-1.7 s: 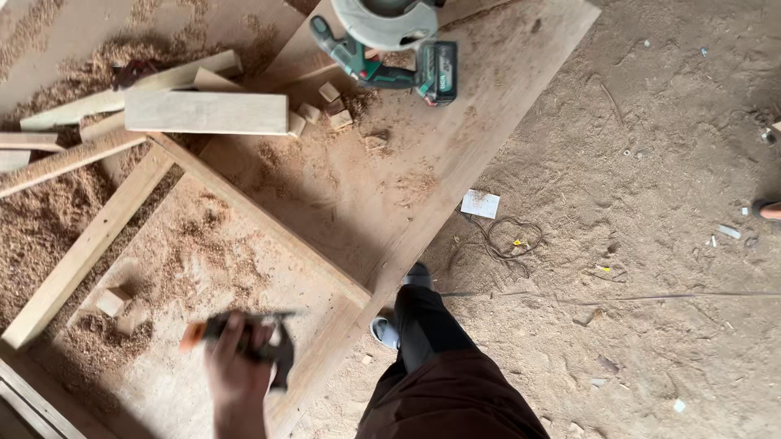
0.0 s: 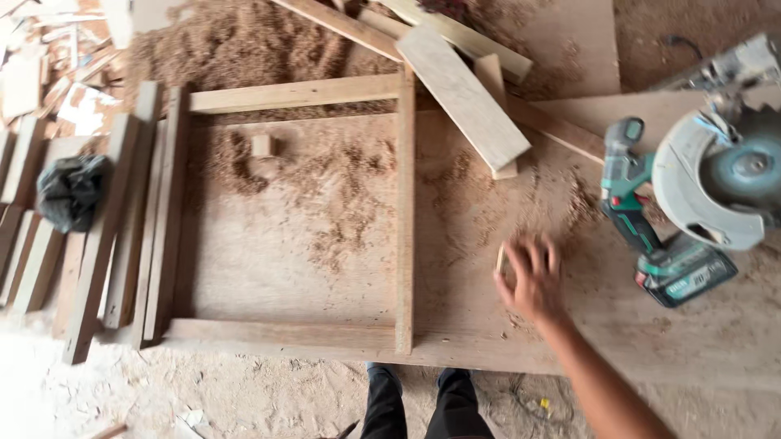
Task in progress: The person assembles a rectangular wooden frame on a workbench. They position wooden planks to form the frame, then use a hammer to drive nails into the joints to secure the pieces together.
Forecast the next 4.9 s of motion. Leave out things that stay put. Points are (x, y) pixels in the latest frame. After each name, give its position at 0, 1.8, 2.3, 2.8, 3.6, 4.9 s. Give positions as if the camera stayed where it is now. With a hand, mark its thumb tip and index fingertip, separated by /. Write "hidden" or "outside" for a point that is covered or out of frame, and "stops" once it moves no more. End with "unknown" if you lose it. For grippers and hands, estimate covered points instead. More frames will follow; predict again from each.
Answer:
bunch of small wood offcuts: (510, 257) hidden hidden (436, 356) hidden hidden
left hand: (331, 416)/(330, 419) outside outside outside (231, 435)/(222, 437) unknown
right hand: (493, 261)/(508, 228) (483, 286)/(496, 263) unknown

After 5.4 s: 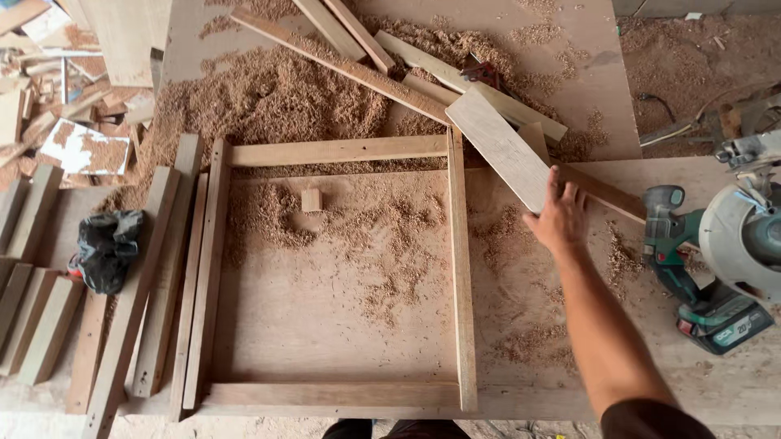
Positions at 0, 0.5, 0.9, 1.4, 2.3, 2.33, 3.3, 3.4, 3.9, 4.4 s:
wide pale flat board: (500, 146) (361, 260) (370, 255) (371, 262) stops
short thick wooden block: (536, 144) (536, 144) (541, 165) (515, 259) stops
long pale wooden plank: (471, 84) (471, 84) (471, 84) (466, 85) (437, 121) (418, 134) (184, 265) (178, 273) (123, 309) (66, 313)
long olive-toned wooden beam: (168, 268) (168, 268) (168, 268) (168, 268) (168, 268) (168, 268) (168, 268) (168, 268) (168, 268) (147, 265)
crumpled black plastic bag: (109, 249) (109, 249) (109, 249) (109, 249) (109, 249) (109, 249) (109, 249) (109, 249) (53, 252) (247, 277)
right hand: (519, 214)/(556, 159) (397, 307)/(408, 262) (527, 202)/(561, 171) (507, 149)/(528, 116) (491, 195)/(503, 164) (473, 217)/(476, 196) (146, 292)/(179, 265) (138, 290)/(172, 265) (72, 332)/(117, 256) (202, 245)/(232, 235)

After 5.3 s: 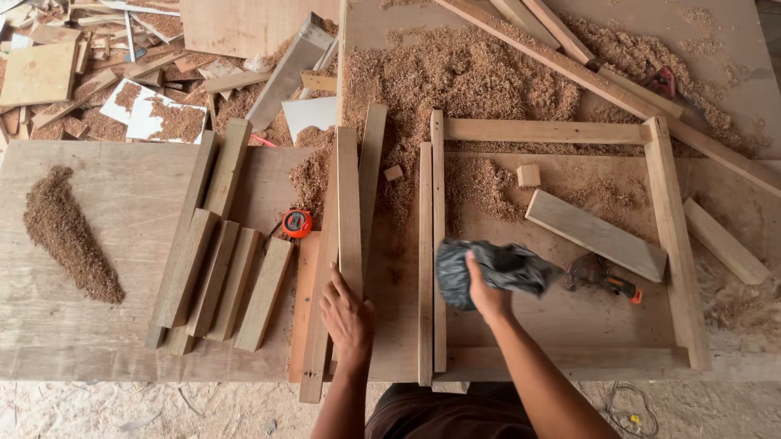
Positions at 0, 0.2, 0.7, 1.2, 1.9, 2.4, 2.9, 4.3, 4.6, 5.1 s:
claw hammer with black and orange handle: (600, 277) (600, 277) (600, 277) (600, 277) (600, 277) (600, 277) (600, 277) (624, 302) (716, 406) (706, 404)
crumpled black plastic bag: (488, 272) (412, 263) (396, 266) (388, 276) (393, 264) (384, 271) (396, 272) (402, 268) stops
left hand: (356, 305)/(325, 265) (362, 290)/(331, 264) (385, 267)/(386, 252) (375, 287)/(367, 280) (368, 264)/(372, 247) (364, 278)/(359, 256) (381, 278)/(376, 259) (589, 371)/(587, 362) (625, 358)/(625, 340) (667, 357)/(666, 335)
right hand: (465, 247)/(467, 248) (396, 246)/(401, 243) (437, 284)/(423, 266) (406, 290)/(398, 285) (405, 309)/(410, 304) (393, 264)/(394, 268) (394, 268)/(395, 268) (625, 320)/(628, 302) (698, 407)/(697, 406) (701, 407)/(686, 412)

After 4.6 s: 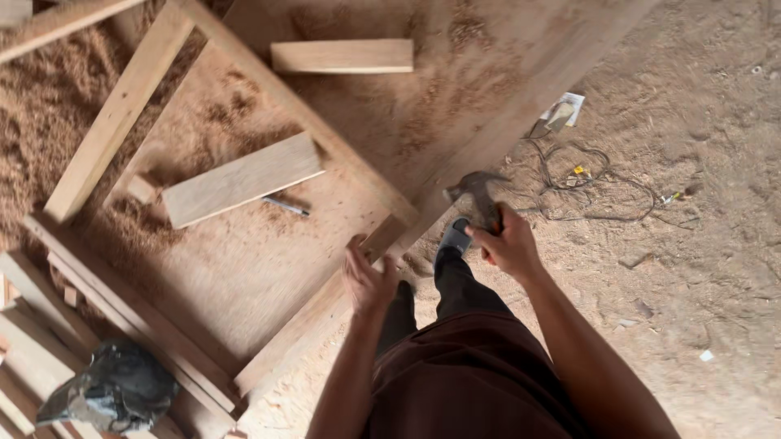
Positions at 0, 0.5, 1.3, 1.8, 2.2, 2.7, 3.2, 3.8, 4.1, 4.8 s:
claw hammer with black and orange handle: (486, 210) (467, 223) (481, 237) (478, 230) (472, 229) (493, 204) (478, 214) (508, 204) (494, 212) (477, 223)
thin steel nail: hidden hidden (428, 204) (423, 209) (425, 206) (425, 210) (426, 212) (416, 220) (418, 219) (425, 216)
left hand: (378, 244)/(363, 232) (385, 229)/(371, 208) (430, 211)/(427, 199) (427, 210)/(423, 200) (424, 211)/(419, 199) (424, 218)/(413, 214) (425, 219)/(415, 217) (423, 214)/(412, 214) (409, 196)/(413, 197) (427, 205)/(431, 195)
right hand: (466, 229)/(475, 221) (462, 232)/(463, 240) (484, 248)/(474, 248) (480, 245)/(482, 222) (475, 249)/(478, 225) (507, 218)/(505, 195) (499, 229)/(492, 228) (512, 222)/(514, 202) (497, 225)/(507, 201) (472, 243)/(485, 220)

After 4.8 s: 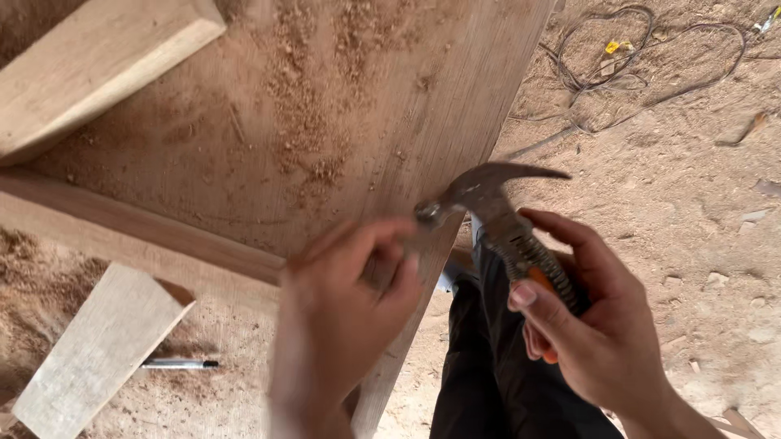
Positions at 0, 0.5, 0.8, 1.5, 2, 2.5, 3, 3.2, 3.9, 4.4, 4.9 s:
claw hammer with black and orange handle: (512, 244) (486, 274) (488, 284) (513, 237) (514, 239) (575, 142) (623, 116) (575, 161) (509, 247) (592, 229) (515, 176)
thin steel nail: (405, 284) (411, 278) (411, 274) (411, 265) (410, 260) (418, 246) (414, 253) (418, 254) (411, 263) (399, 269) (385, 277)
left hand: (404, 252)/(402, 230) (400, 272)/(404, 243) (406, 278)/(394, 256) (407, 282)/(392, 281) (416, 264)/(405, 259) (419, 263)/(402, 271) (415, 266)/(396, 273) (412, 266)/(396, 281) (414, 279)/(385, 299) (438, 298)/(304, 291) (392, 265)/(309, 277)
right hand: (521, 289)/(524, 223) (482, 324)/(480, 262) (483, 322)/(467, 283) (554, 265)/(538, 215) (538, 256)/(525, 199) (580, 195)/(564, 152) (593, 178)/(574, 136) (582, 203)/(565, 171) (556, 247)/(550, 201) (610, 264)/(605, 201) (520, 235)/(504, 171)

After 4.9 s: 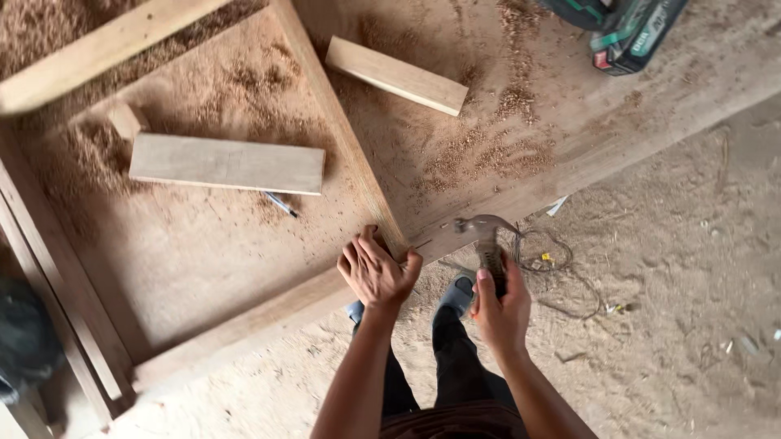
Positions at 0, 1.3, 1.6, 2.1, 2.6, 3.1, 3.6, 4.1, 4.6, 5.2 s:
claw hammer with black and orange handle: (489, 256) (490, 258) (478, 261) (544, 234) (505, 246) (493, 253) (499, 253) (511, 244) (520, 236) (456, 268)
left hand: (408, 252)/(369, 225) (393, 242)/(360, 217) (392, 240)/(362, 217) (390, 240)/(362, 215) (388, 240)/(359, 215) (384, 240)/(357, 216) (384, 239)/(357, 216) (384, 236)/(355, 213) (382, 236)/(356, 212) (377, 236)/(349, 214)
right hand: (476, 276)/(485, 252) (489, 267)/(485, 269) (497, 265)/(491, 265) (520, 255)/(512, 258) (511, 249)/(502, 263) (517, 245)/(509, 255) (505, 266)/(499, 271) (519, 255)/(509, 261) (505, 258)/(493, 268) (467, 274)/(462, 277)

